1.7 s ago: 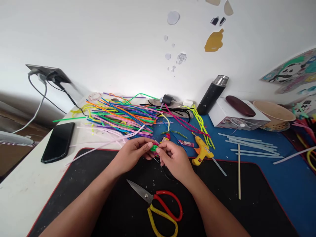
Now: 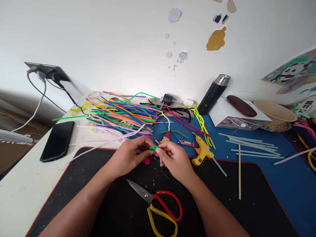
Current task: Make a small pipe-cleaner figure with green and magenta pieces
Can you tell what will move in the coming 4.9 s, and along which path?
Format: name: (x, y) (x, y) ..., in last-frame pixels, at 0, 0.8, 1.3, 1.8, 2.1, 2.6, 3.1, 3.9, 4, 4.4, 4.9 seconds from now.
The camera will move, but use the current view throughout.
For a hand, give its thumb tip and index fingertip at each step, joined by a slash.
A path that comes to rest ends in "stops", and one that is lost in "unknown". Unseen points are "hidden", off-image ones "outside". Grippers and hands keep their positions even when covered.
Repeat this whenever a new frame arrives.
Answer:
left hand: (153, 151)/(153, 149) (159, 147)/(155, 145) (159, 146)/(155, 147) (160, 146)/(155, 146) (158, 144)/(154, 144) (157, 147)/(153, 146) (158, 146)/(154, 147) (156, 147)/(153, 149) (157, 149)/(153, 150) stops
right hand: (157, 149)/(157, 152) (159, 146)/(156, 146) (160, 148)/(157, 149) (159, 148)/(156, 148) (159, 149)/(154, 146) (158, 150)/(154, 149) (158, 149)/(154, 148) (158, 150)/(153, 149) (158, 150)/(152, 150) (158, 151)/(152, 150) (158, 149)/(155, 150)

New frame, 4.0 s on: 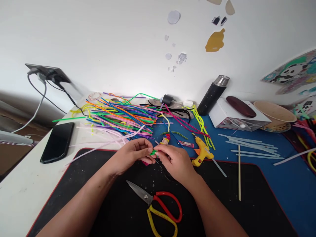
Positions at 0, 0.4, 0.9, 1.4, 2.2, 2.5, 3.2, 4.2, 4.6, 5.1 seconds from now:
green pipe-cleaner coil: (153, 153) (153, 153) (154, 151) (156, 152) (158, 147) stops
right hand: (158, 151)/(152, 151) (157, 152)/(151, 151) (158, 151)/(155, 151) (156, 153)/(156, 155) (160, 145)/(161, 151) (157, 146)/(158, 149) (157, 148)/(158, 150) (157, 151)/(157, 151) (159, 152)/(158, 153) (158, 149)/(160, 151)

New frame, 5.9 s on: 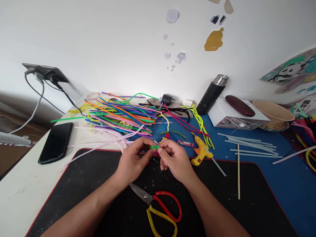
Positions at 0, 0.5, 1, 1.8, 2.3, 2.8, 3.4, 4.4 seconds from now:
left hand: (154, 148)/(155, 147) (157, 148)/(155, 143) (157, 149)/(155, 144) (157, 148)/(154, 144) (159, 152)/(157, 142) (158, 148)/(155, 145) (156, 151)/(154, 149) (157, 151)/(154, 151)

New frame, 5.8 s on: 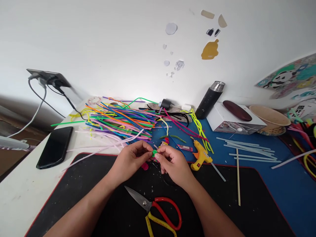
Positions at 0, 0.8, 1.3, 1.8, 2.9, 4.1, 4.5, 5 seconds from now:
green pipe-cleaner coil: (155, 153) (153, 156) (153, 155) (153, 156) (151, 159) (156, 153) (155, 154) (156, 158)
left hand: (154, 152)/(153, 153) (154, 154)/(153, 154) (155, 154)/(152, 153) (155, 153)/(153, 152) (154, 155)/(151, 156) (159, 155)/(155, 156) (158, 153)/(154, 157) (160, 158)/(155, 159)

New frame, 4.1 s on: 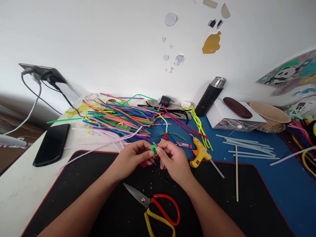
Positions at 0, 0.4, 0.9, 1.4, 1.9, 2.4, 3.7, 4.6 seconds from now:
green pipe-cleaner coil: (154, 150) (153, 152) (155, 155) (155, 157) (153, 157) (154, 157) (153, 155) (154, 149)

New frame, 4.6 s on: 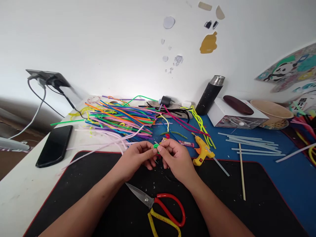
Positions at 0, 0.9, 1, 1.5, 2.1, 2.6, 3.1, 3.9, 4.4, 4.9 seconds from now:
left hand: (162, 152)/(155, 156) (161, 149)/(156, 154) (161, 149)/(156, 154) (161, 148)/(155, 153) (159, 144)/(153, 149) (160, 147)/(157, 149) (157, 147)/(155, 149) (159, 146)/(155, 151) (156, 152)/(156, 155) (156, 152)/(156, 153)

